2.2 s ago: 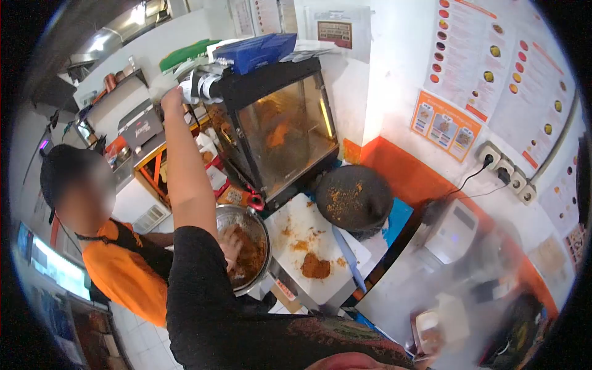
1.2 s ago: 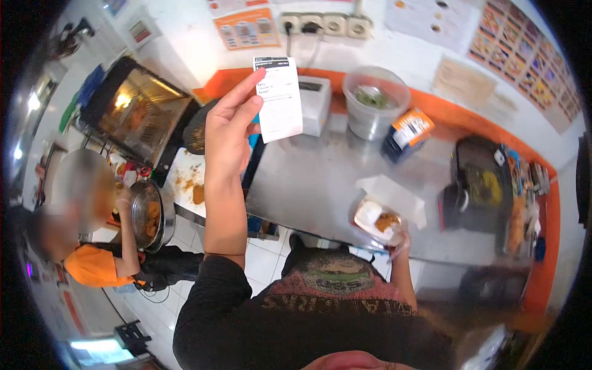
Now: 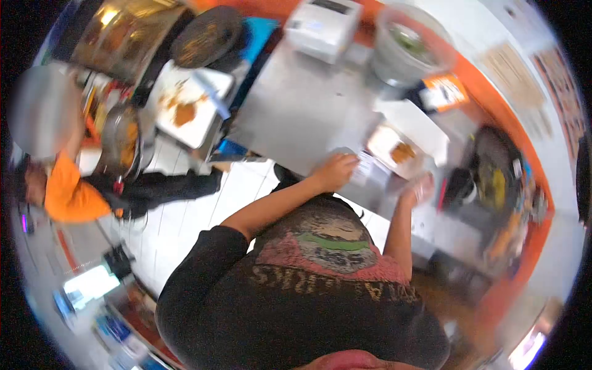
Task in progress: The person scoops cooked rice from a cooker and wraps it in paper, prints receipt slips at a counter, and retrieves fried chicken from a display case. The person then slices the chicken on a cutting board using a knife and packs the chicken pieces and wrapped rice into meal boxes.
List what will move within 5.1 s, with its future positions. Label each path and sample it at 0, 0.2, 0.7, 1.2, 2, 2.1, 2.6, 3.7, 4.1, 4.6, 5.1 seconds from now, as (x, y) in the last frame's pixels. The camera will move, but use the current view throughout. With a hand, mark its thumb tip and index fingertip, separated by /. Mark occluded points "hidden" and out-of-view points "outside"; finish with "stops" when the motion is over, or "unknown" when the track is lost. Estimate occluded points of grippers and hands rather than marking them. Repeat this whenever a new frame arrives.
kitchen knife with blue handle: (211, 93) (211, 93) (206, 88) (210, 127) (187, 103) (187, 102) (193, 107) (191, 110) stops
left hand: (348, 171)/(355, 161) (312, 165)/(319, 157) (191, 156)/(189, 152) (168, 152)/(166, 148) (160, 104)/(160, 95) (165, 101)/(166, 91) (168, 102)/(172, 93) (166, 101)/(171, 97) (166, 101)/(170, 98) (163, 106)/(168, 100) (161, 105)/(166, 99)
right hand: (423, 174)/(428, 174) (388, 163)/(392, 160) (209, 109)/(213, 99) (215, 131)/(225, 128) (182, 114)/(195, 116) (181, 110)/(195, 115) (191, 116)/(199, 120) (189, 125)/(191, 122) (191, 125)/(199, 128) (192, 141)/(193, 128) (192, 132)/(198, 130)

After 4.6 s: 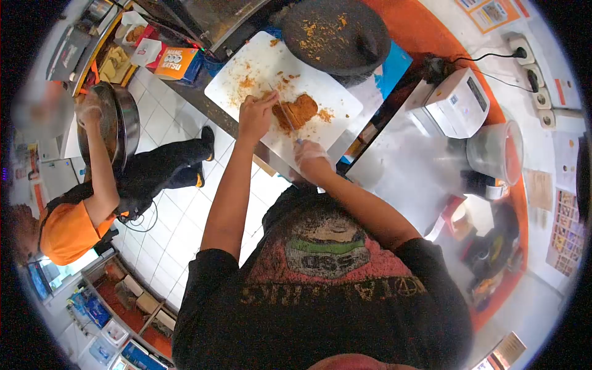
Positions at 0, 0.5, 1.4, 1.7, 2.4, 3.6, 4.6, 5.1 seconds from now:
kitchen knife with blue handle: (288, 119) (289, 121) (307, 112) (309, 112) (312, 103) (310, 103) (317, 105) (319, 103)
left hand: (270, 106)/(278, 99) (266, 103)/(273, 96) (284, 97)/(293, 92) (286, 97)/(292, 91) (287, 93)/(298, 83) (290, 91)/(293, 87) (292, 91)/(291, 88) (291, 99)/(294, 86)
right hand: (296, 165)/(300, 148) (300, 153)/(304, 151) (312, 138)/(322, 143) (317, 138)/(324, 141) (328, 123)/(336, 135) (325, 125)/(334, 134) (332, 139)/(332, 128) (338, 132)/(334, 121)

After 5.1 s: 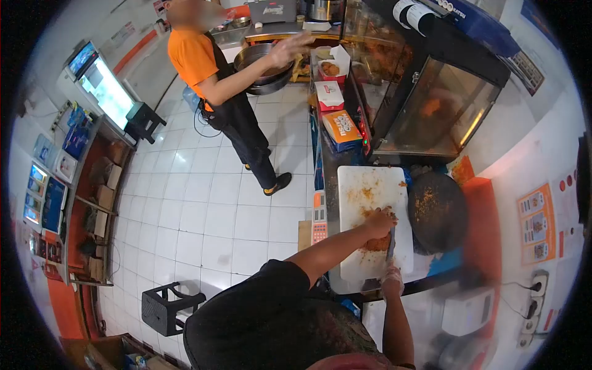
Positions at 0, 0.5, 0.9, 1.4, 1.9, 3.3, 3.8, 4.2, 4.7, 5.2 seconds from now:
kitchen knife with blue handle: (391, 246) (401, 240) (406, 233) stops
breaded fried chicken cutlet: (377, 242) (377, 242) (377, 242) (377, 242) (377, 242) (379, 231) (377, 237) (376, 235) (378, 233) (384, 225)
left hand: (385, 230)/(393, 224) (342, 237)/(353, 224) (258, 305)/(261, 302) (269, 249)/(272, 246) (331, 119)/(338, 114) (334, 111)/(334, 102) (321, 119)/(321, 107) (319, 123)/(322, 111) stops
right hand: (385, 274)/(389, 265) (404, 263)/(403, 267) (406, 260)/(412, 254) (405, 269)/(411, 262) (380, 250)/(387, 250) (355, 220)/(379, 222) (364, 236)/(397, 234) (365, 234)/(397, 232) (369, 231)/(393, 232) (381, 221)/(408, 234)

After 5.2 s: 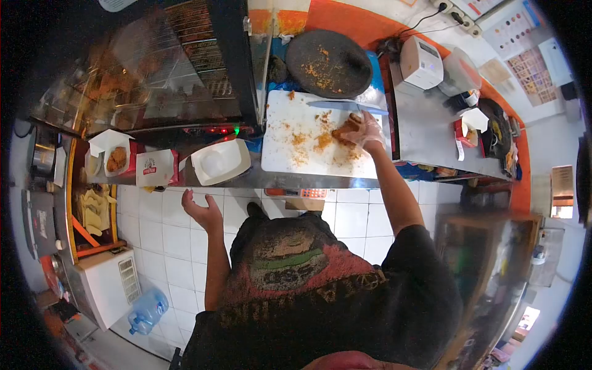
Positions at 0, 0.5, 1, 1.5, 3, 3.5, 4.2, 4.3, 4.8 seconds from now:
kitchen knife with blue handle: (346, 106) (346, 106) (346, 106) (346, 106) (346, 106) (365, 109) (356, 131) (358, 133) (353, 127)
small strip of fried chicken: hidden (360, 116) (366, 108) (260, 176) (230, 153) stops
left hand: (206, 197)/(191, 191) (216, 198)/(202, 190) (218, 205)/(204, 197) (213, 188)/(204, 176) (227, 199)/(215, 186) (314, 177)/(309, 164) (338, 142)/(336, 127) (338, 144)/(336, 129) (333, 139)/(332, 123)
right hand: (347, 135)/(363, 109) (373, 126)/(373, 116) (366, 115)/(364, 110) (265, 166)/(254, 163) (372, 118)/(373, 113) (372, 121)/(373, 117) (374, 150)/(377, 155) stops

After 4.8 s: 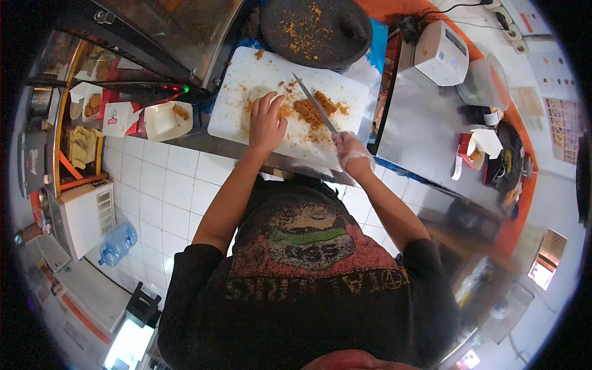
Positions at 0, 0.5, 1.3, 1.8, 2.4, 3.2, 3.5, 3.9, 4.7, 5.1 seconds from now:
kitchen knife with blue handle: (316, 105) (313, 116) (315, 115) (323, 113) (320, 117) (317, 104) (337, 90) (324, 93) stops
breaded fried chicken cutlet: (314, 109) (314, 109) (314, 109) (314, 109) (314, 109) (314, 109) (314, 109) (310, 111) (258, 90) (256, 92)
left hand: (281, 115)/(283, 97) (285, 108)/(295, 89) (286, 101)/(298, 86) (291, 99)/(302, 88) (289, 97)/(300, 88) (269, 104)/(276, 78) (238, 144)/(239, 117) (228, 171)/(224, 147) (206, 175)/(198, 153) (201, 178)/(194, 157)
right hand: (335, 136)/(339, 142) (327, 142)/(332, 150) (327, 143)/(332, 149) (336, 138)/(343, 145) (334, 142)/(339, 148) (337, 128)/(344, 128) (362, 110)/(362, 103) (327, 117)/(324, 94) (282, 90)/(287, 67) (267, 103)/(277, 75)

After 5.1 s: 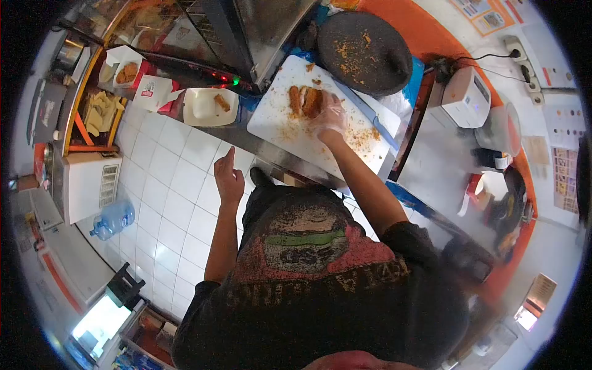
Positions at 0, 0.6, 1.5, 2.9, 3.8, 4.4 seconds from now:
kitchen knife with blue handle: (367, 113) (367, 113) (367, 113) (330, 101) (322, 100) (332, 92)
breaded fried chicken cutlet: (307, 102) (307, 92) (299, 90) (324, 90) stops
left hand: (234, 172)/(232, 149) (224, 172)/(221, 149) (222, 170)/(219, 147) (301, 113)/(303, 94) (306, 78)/(321, 72) (290, 107)/(301, 87)
right hand: (311, 115)/(327, 91) (319, 97)/(325, 86) (318, 95)/(318, 82) (335, 131)/(338, 133) (317, 132)/(318, 133) (342, 121)/(344, 122)

